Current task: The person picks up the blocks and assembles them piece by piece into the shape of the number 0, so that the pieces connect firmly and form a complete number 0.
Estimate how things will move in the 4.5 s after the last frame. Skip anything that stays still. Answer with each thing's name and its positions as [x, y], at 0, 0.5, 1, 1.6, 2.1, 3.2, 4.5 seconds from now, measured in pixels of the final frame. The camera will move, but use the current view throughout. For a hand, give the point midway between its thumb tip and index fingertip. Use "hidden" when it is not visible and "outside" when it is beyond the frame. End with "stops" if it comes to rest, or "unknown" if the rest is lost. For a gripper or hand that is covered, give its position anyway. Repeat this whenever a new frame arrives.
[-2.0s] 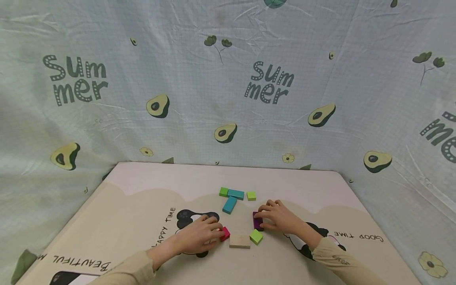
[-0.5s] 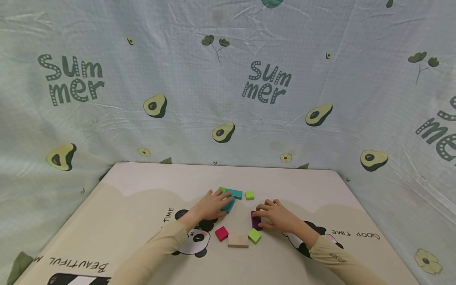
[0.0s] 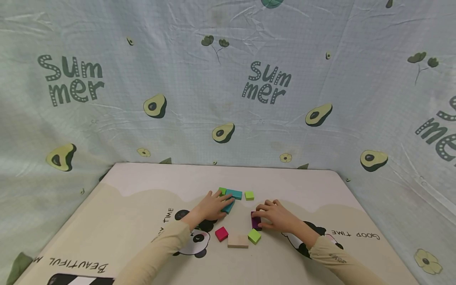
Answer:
teal rectangular block: [228, 205] [227, 207] [225, 209] [222, 213] [219, 216] stops
left hand: [228, 207] [226, 208] [224, 209] [220, 214] [217, 217] [218, 219] [216, 224]

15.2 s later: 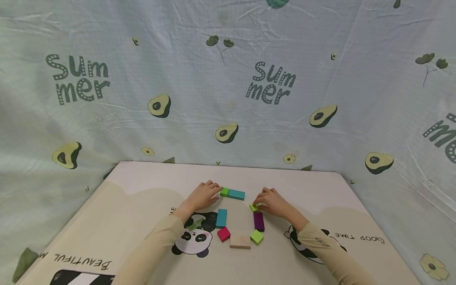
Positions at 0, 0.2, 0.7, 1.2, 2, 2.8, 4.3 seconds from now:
green square block: [224, 192] [224, 192] [226, 193] [225, 193] [225, 192] [221, 195] [226, 204]
left hand: [218, 194] [221, 192] [224, 193] [223, 192] [223, 192] [220, 195] [224, 205]

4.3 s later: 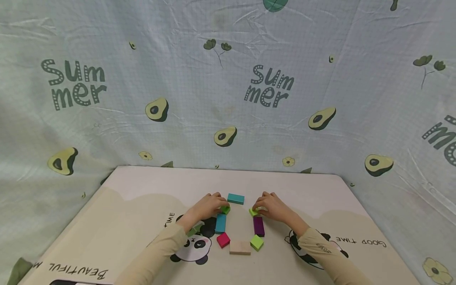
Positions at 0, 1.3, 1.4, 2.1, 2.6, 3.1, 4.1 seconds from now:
right hand: [252, 213] [252, 212] [252, 212] [252, 213] [251, 209] [244, 202] [236, 201]

